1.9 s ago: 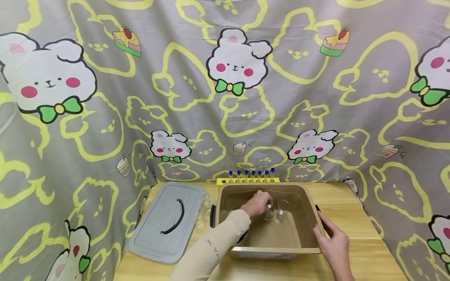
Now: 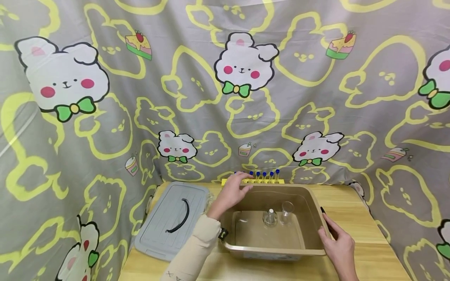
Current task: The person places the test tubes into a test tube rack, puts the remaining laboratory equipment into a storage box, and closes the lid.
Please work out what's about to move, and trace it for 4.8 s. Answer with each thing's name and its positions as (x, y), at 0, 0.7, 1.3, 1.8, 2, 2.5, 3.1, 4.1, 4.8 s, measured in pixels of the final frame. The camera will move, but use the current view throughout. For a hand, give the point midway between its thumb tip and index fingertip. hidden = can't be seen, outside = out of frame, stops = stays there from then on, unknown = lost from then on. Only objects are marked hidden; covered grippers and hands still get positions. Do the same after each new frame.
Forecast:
large glass beaker: hidden hidden (209, 207) (212, 205) (212, 204) (212, 205) (211, 199) (218, 185) (254, 196)
left hand: (254, 184) (218, 190) (214, 204) (214, 205) (215, 204) (215, 206) (212, 200) (220, 185) (257, 195)

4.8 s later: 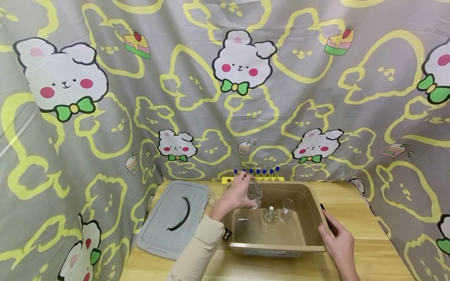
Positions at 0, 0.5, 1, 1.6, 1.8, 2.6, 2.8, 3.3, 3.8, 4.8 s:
large glass beaker: (253, 194) (258, 202) (257, 209) (257, 214) (256, 215) (252, 213) stops
left hand: (256, 193) (261, 200) (259, 206) (259, 206) (258, 208) (258, 205) (259, 199) (246, 182) (215, 186) (206, 216)

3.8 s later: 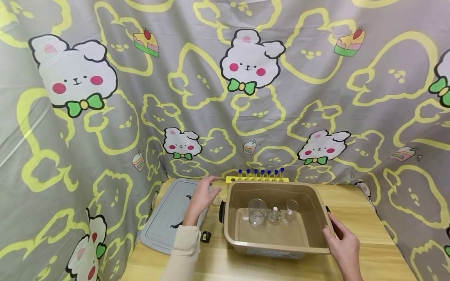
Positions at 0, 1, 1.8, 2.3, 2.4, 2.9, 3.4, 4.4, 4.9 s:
small glass beaker: (209, 218) (209, 218) (207, 216) (206, 215) (206, 214) (204, 206) (205, 197) (248, 187) (277, 197)
left hand: (220, 185) (210, 214) (209, 216) (208, 215) (207, 214) (207, 208) (208, 198) (255, 187) (283, 200)

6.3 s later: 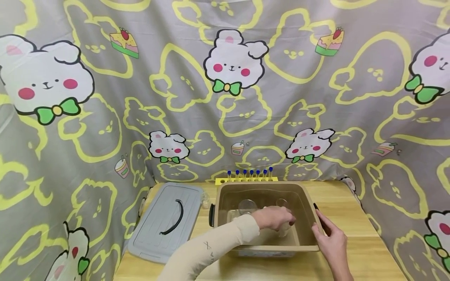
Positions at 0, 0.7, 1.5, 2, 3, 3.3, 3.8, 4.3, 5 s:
small glass beaker: (283, 227) (281, 234) (277, 238) stops
left hand: (286, 228) (283, 234) (282, 235) (280, 212) (233, 184) (219, 181) (207, 189) (206, 193) (205, 197)

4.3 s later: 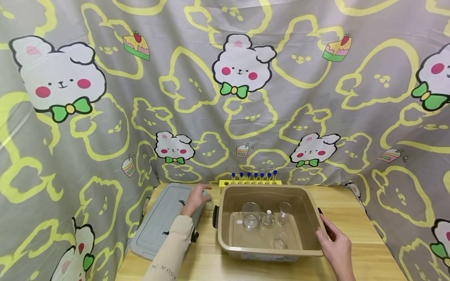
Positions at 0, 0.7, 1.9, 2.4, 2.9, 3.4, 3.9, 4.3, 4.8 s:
small glass conical flask: (207, 201) (208, 201) (203, 196) (202, 189) (209, 184) (229, 192) (254, 202) (264, 211) (268, 219)
left hand: (211, 194) (209, 198) (206, 192) (205, 186) (212, 181) (232, 188) (258, 200) (267, 212) (271, 220)

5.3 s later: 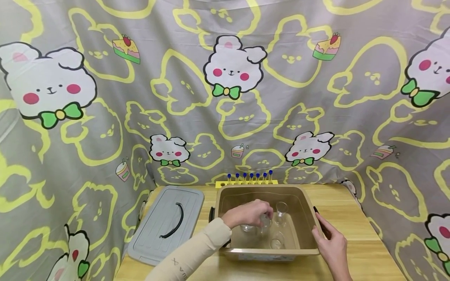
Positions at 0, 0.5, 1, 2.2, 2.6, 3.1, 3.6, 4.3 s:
small glass conical flask: (264, 223) (262, 232) (261, 236) (258, 238) stops
left hand: (267, 225) (264, 231) (263, 236) (260, 240) (267, 231) (257, 209) (224, 185) (185, 210)

